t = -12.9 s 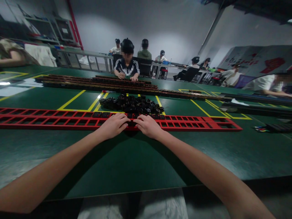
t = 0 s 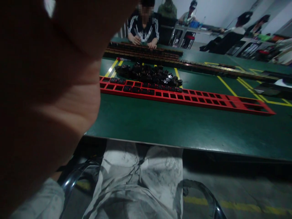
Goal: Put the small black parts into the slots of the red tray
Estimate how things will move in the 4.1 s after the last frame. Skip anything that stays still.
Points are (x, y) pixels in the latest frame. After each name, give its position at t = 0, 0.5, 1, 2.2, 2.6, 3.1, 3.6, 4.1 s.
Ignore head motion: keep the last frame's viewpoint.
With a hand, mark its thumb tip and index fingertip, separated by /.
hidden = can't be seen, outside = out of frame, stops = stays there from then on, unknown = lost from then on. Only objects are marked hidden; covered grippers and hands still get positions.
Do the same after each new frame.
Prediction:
small black part: hidden hidden hidden (182, 82) (175, 84) (172, 86) stops

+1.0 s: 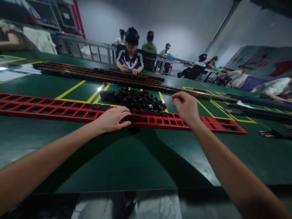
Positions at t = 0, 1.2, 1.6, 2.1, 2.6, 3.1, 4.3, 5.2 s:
small black part: hidden (165, 106) (159, 108) (157, 110) (158, 112) stops

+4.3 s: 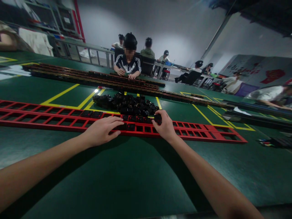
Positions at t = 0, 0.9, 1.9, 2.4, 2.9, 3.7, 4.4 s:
small black part: (158, 119) (156, 119) (156, 121) (154, 119) (146, 125) (142, 127) (139, 127)
right hand: (154, 120)/(155, 114) (153, 122)/(153, 112) (152, 121)/(150, 116) (153, 122)/(150, 114) (145, 128)/(143, 119) (142, 131)/(142, 125) (142, 130)/(138, 127)

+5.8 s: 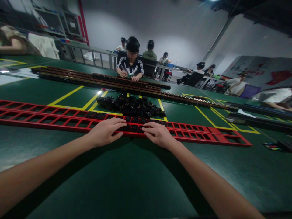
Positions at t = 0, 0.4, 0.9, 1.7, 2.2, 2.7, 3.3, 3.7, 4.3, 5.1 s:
small black part: (141, 129) (141, 129) (140, 129) (134, 129) stops
right hand: (145, 132)/(141, 131) (145, 133)/(140, 130) (145, 136)/(140, 130) (137, 136)/(134, 130) (142, 138)/(145, 134) (142, 137)/(145, 135) (150, 125)/(148, 117) (149, 125)/(148, 117) (150, 124)/(149, 117) (150, 124)/(151, 115)

